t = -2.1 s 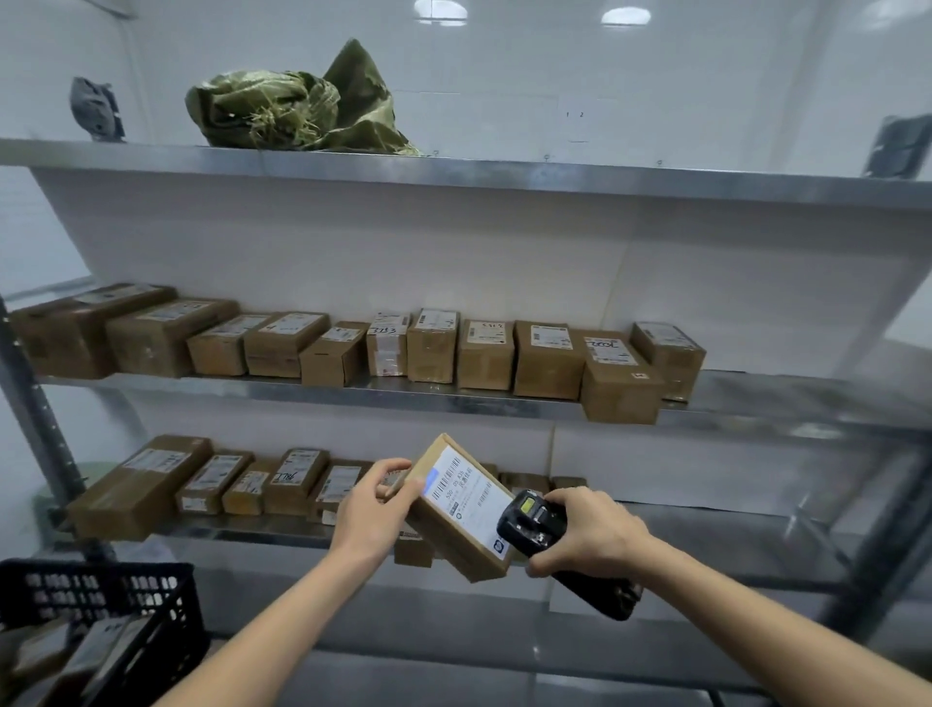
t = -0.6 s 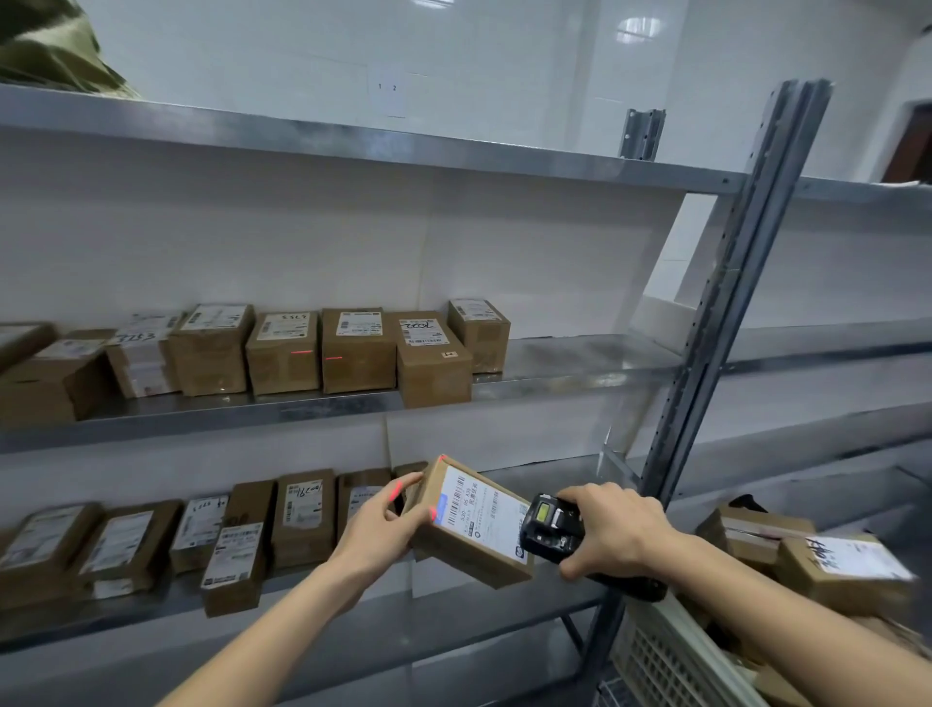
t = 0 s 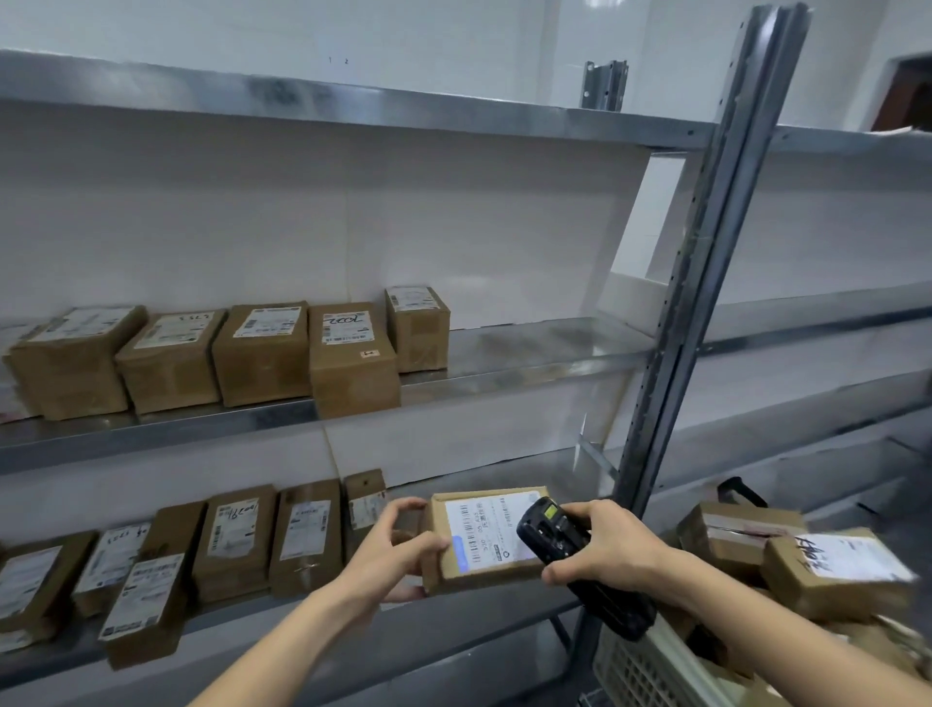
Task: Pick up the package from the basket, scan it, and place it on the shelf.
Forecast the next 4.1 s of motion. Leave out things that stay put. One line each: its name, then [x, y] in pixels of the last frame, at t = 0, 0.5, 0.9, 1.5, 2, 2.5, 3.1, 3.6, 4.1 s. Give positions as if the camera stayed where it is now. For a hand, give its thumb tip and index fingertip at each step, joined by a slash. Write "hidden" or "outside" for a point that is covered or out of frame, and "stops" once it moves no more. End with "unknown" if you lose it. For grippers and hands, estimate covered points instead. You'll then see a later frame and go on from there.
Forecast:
black handheld barcode scanner: [582, 566] [549, 511] [490, 513] [472, 514] [463, 496] [471, 497] [365, 519] outside outside
cardboard box with blue-marked white label: [488, 536] [483, 487] [458, 479] [443, 481] [437, 470] [440, 468] [425, 477] hidden hidden
left hand: [448, 549]/[431, 509] [468, 505]/[449, 497] [453, 508]/[434, 505] [443, 523]/[436, 512] [433, 505]/[418, 497] [433, 503]/[421, 496] [282, 518]/[266, 515] outside outside
right hand: [545, 584]/[547, 548] [525, 522]/[523, 494] [469, 525]/[466, 492] [450, 527]/[449, 494] [442, 505]/[437, 475] [454, 509]/[448, 477] [340, 536]/[342, 501] outside outside

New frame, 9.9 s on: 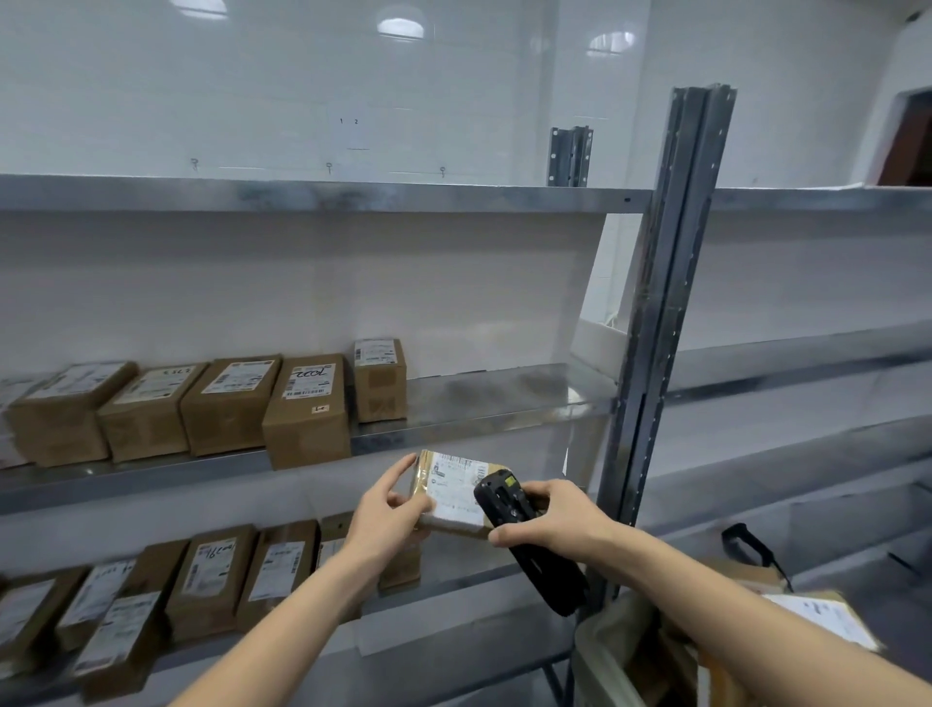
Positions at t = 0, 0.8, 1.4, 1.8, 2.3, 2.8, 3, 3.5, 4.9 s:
black handheld barcode scanner: [530, 539] [515, 537] [483, 559] [473, 552] [465, 541] [479, 538] [484, 529] [361, 546] outside
small taped cardboard box with white label: [457, 493] [457, 517] [455, 524] [446, 520] [439, 512] [441, 511] [444, 506] [418, 510] hidden
left hand: [429, 502]/[416, 452] [465, 538]/[441, 524] [453, 549]/[444, 541] [444, 543]/[425, 539] [436, 536]/[415, 531] [437, 530]/[416, 522] [438, 517]/[420, 508] [299, 532]/[285, 525] outside
right hand: [492, 545]/[499, 516] [480, 541]/[498, 513] [466, 565]/[469, 537] [456, 558]/[454, 534] [448, 546]/[444, 526] [461, 542]/[458, 522] [469, 535]/[464, 514] [334, 558]/[336, 524] outside

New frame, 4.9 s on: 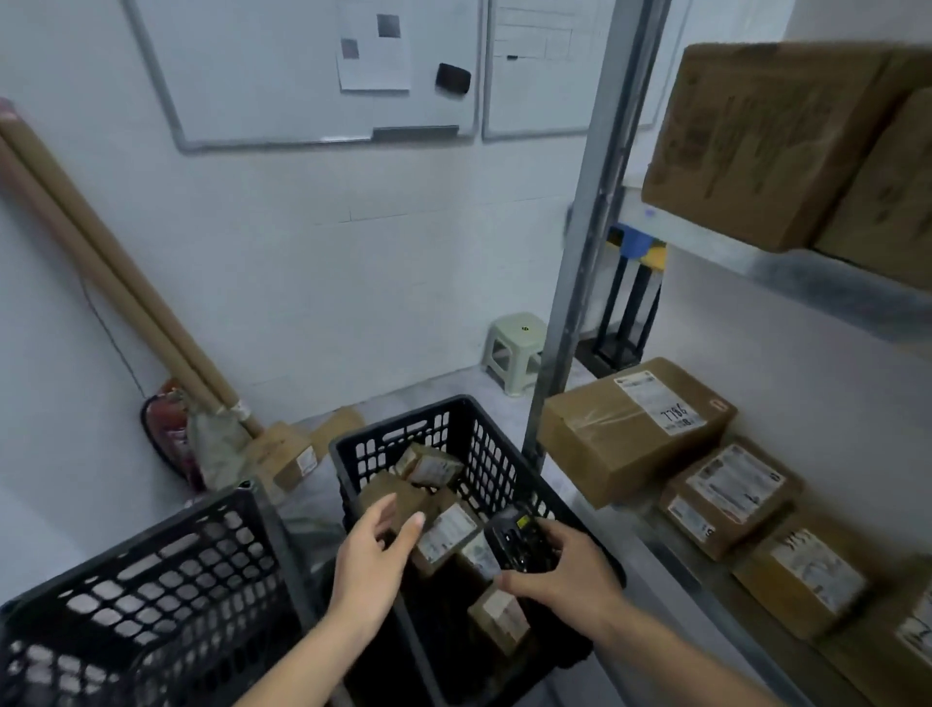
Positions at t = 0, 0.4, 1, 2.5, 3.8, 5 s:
black handheld barcode scanner: [533, 568] [483, 496] [464, 489] [464, 471] outside hidden
orange-taped box with white label: [428, 466] [428, 466] [432, 453] [436, 436] [487, 507] hidden
left hand: [422, 512]/[396, 488] [421, 455]/[407, 445] [420, 451]/[408, 444] [411, 434]/[400, 428] [408, 578]/[416, 483] unknown
right hand: [489, 587]/[517, 531] [452, 486]/[473, 467] [442, 477]/[469, 463] [439, 468]/[457, 452] outside/[471, 637] unknown

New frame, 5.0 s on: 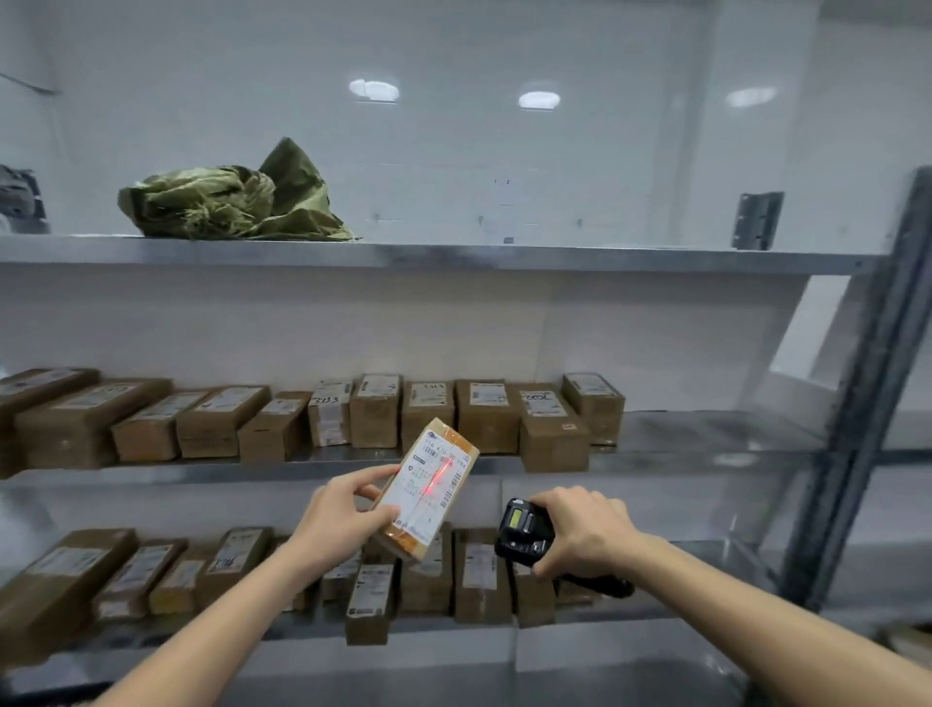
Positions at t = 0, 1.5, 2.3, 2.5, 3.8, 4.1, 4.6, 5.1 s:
black handheld barcode scanner: [558, 548] [737, 565] [792, 634] [760, 629] [694, 589] [700, 576] [571, 562] [225, 679]
orange-taped box with white label: [425, 487] [650, 487] [727, 567] [703, 572] [652, 557] [663, 557] [663, 557] hidden
left hand: [397, 509]/[405, 466] [638, 514]/[623, 480] [734, 618]/[710, 571] [715, 620]/[695, 577] [656, 593]/[647, 581] [653, 565]/[643, 552] [529, 537]/[511, 521] outside/[87, 703]
right hand: [530, 571]/[536, 529] [703, 574]/[683, 513] [764, 636]/[747, 589] [739, 631]/[726, 600] [684, 598]/[670, 572] [686, 585]/[674, 556] [555, 568]/[548, 536] [197, 705]/[205, 658]

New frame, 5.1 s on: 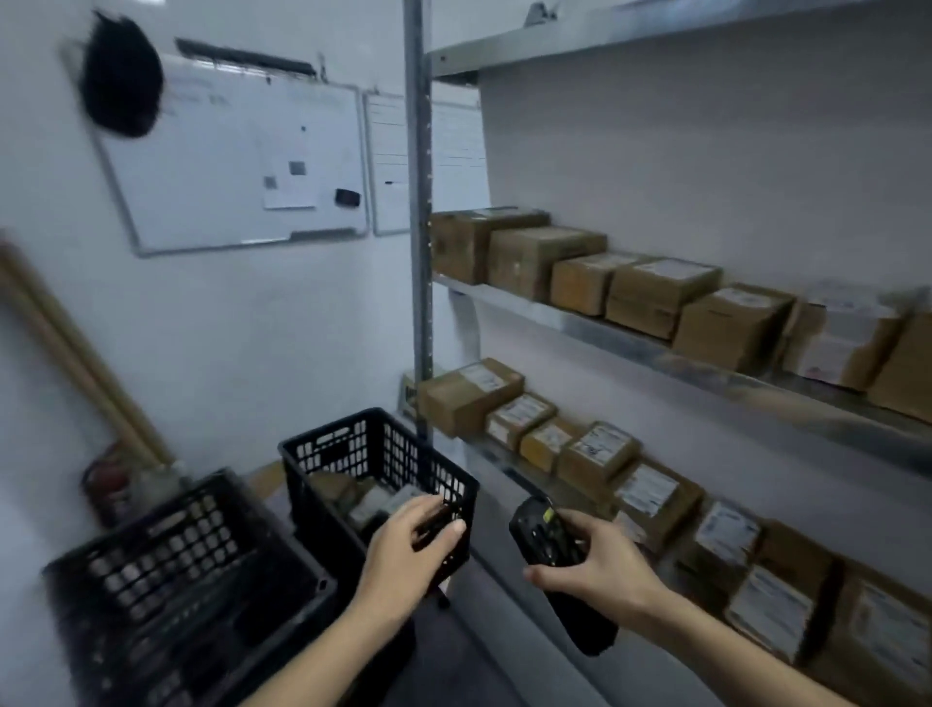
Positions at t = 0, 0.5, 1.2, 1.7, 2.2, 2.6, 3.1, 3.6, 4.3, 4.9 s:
black handheld barcode scanner: [561, 573] [404, 479] [380, 457] [361, 467] [359, 477] [355, 478] [359, 457] [353, 440] [371, 456] [389, 469]
taped cardboard box with red-marked white label: [332, 487] [332, 487] [332, 487] [319, 484] [318, 497] [324, 494] [332, 454] [321, 435] [334, 429] [355, 421]
left hand: [464, 523]/[450, 495] [321, 456]/[309, 443] [322, 425]/[314, 424] [324, 456]/[311, 463] [317, 471]/[307, 478] [317, 470]/[309, 474] [319, 444]/[311, 441] [302, 418]/[300, 429] [318, 439]/[315, 420] [328, 427]/[323, 397]
right hand: [528, 576]/[548, 534] [376, 482]/[394, 461] [358, 453]/[374, 445] [344, 467]/[359, 459] [343, 479]/[353, 475] [342, 476]/[350, 474] [343, 453]/[357, 447] [337, 442]/[355, 427] [351, 461]/[369, 436] [366, 470]/[391, 441]

